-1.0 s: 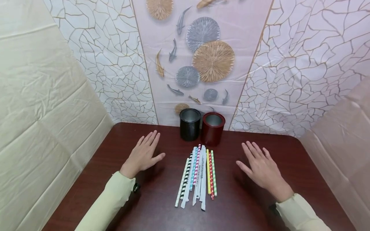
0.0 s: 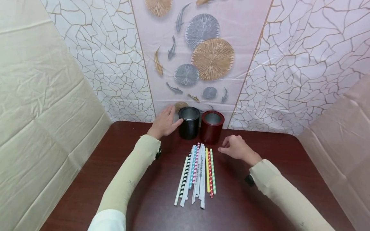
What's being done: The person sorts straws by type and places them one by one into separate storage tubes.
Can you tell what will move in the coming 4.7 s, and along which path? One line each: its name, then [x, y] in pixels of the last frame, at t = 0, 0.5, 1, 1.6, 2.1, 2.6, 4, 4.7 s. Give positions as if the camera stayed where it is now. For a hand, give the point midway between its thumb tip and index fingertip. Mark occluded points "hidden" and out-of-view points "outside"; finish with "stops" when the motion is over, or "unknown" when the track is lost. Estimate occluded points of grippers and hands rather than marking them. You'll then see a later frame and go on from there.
green and white striped straw: [213, 171] [213, 171] [213, 171] [214, 172] [215, 171] [217, 170] [212, 107] [202, 91]
right hand: [224, 148] [218, 151] [217, 151] [216, 151] [216, 150] [218, 146] [222, 84] [214, 80]

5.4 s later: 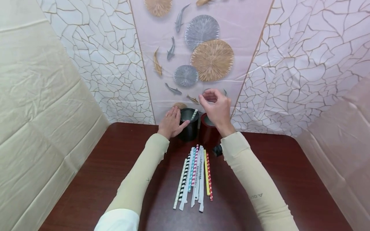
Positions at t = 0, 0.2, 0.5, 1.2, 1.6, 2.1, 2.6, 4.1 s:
right hand: [206, 95] [208, 93] [212, 98] [222, 125] [220, 141] [217, 152] [214, 157] [214, 156]

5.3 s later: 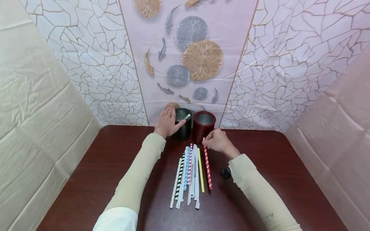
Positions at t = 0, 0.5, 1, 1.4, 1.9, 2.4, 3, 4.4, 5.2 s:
red straw with white dots: [208, 163] [208, 149] [209, 124] [207, 99] [201, 79] [193, 89] [186, 104] [183, 121] [183, 121]
right hand: [207, 143] [207, 126] [210, 100] [213, 76] [213, 63] [204, 79] [194, 94] [204, 110] [206, 137]

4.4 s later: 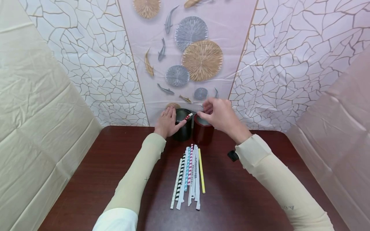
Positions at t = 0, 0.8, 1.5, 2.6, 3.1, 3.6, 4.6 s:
yellow straw: [202, 171] [202, 171] [202, 171] [203, 170] [204, 170] [205, 170] [211, 163]
right hand: [204, 111] [206, 137] [206, 151] [206, 153] [205, 153] [206, 153] [210, 145]

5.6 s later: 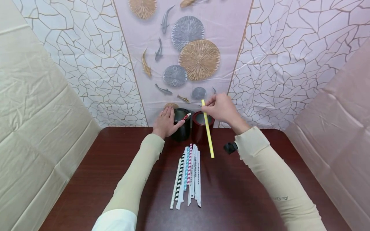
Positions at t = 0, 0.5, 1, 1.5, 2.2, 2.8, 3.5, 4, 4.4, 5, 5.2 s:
yellow straw: [208, 128] [202, 109] [195, 94] [189, 92] [180, 119] stops
right hand: [207, 109] [205, 90] [203, 80] [199, 85] [191, 98] [195, 99] [196, 115] [196, 130] [195, 139] [194, 144] [195, 145]

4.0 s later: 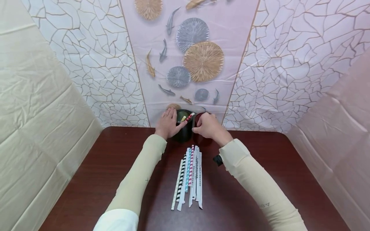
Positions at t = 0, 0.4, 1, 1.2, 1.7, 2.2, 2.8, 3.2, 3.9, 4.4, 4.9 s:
pink and white striped straw: [191, 166] [191, 166] [191, 166] [191, 166] [191, 166] [191, 167] [193, 168] [194, 169] [197, 170] [203, 167] [206, 156]
right hand: [199, 131] [198, 140] [197, 145] [197, 146] [195, 145] [196, 146] [197, 148] [198, 148] [201, 150] [203, 145] [206, 132]

